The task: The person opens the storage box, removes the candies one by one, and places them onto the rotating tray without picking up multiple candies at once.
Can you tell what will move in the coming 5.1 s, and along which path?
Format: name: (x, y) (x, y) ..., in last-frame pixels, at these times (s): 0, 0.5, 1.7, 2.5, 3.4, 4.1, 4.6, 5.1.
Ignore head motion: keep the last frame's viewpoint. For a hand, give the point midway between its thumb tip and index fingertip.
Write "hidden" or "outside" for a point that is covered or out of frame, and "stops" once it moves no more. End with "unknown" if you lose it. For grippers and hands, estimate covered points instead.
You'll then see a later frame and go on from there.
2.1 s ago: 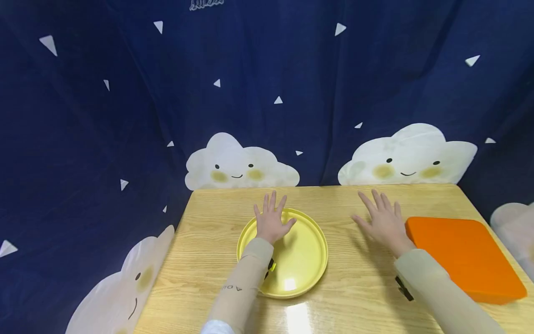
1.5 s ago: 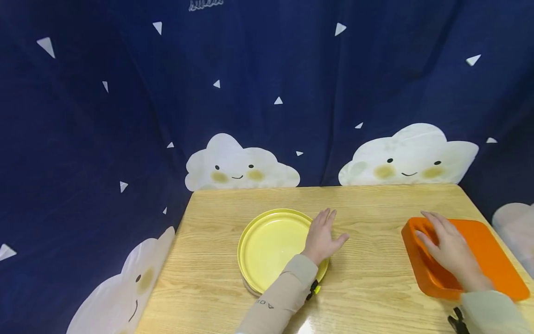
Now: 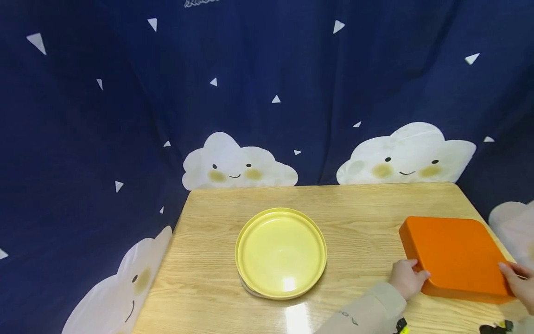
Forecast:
orange square storage box: (458, 261) (458, 261) (414, 259) (390, 262) (373, 266) stops
orange square lid: (461, 254) (461, 254) (416, 252) (391, 255) (374, 260) stops

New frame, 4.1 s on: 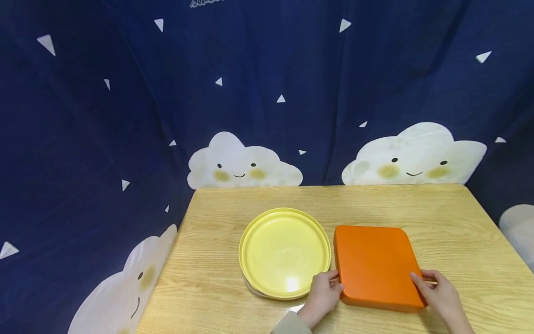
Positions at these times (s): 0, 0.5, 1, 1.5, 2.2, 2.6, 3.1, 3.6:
left hand: (343, 277) (341, 245) (341, 235) stops
right hand: (418, 271) (416, 244) (409, 242) (409, 242) (408, 242) (408, 242) (409, 239) (412, 243)

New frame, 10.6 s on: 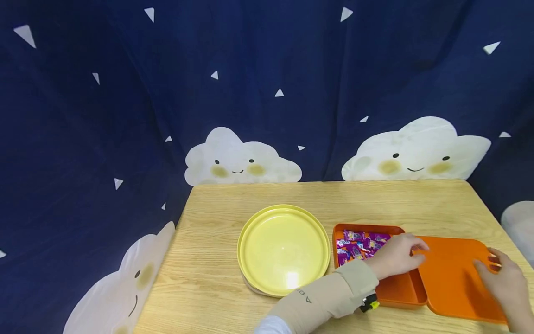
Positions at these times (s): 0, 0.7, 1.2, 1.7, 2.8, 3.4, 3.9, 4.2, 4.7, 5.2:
purple wrapped candy: (375, 245) hidden hidden (381, 247) (389, 246) (375, 241) (335, 234) (301, 221) (278, 215) (277, 217)
left hand: (429, 254) (383, 245) (383, 249) (383, 249) (389, 248) (378, 244) (338, 234) (303, 223) (281, 217) (279, 218)
right hand: (484, 254) (429, 278) (428, 286) stops

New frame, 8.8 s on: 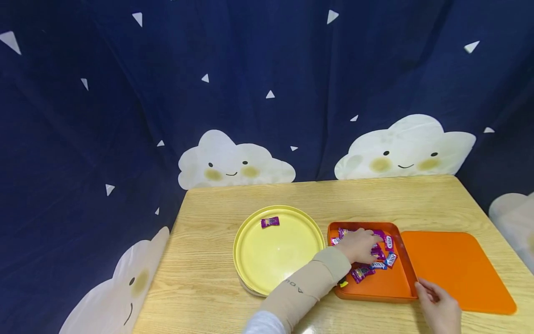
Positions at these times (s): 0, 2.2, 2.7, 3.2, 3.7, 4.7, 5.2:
purple wrapped candy: (376, 254) (380, 253) (384, 245) (358, 241) (314, 223) (290, 222) (290, 223)
left hand: (382, 252) (384, 253) (384, 248) (363, 242) (319, 224) (296, 222) (294, 224)

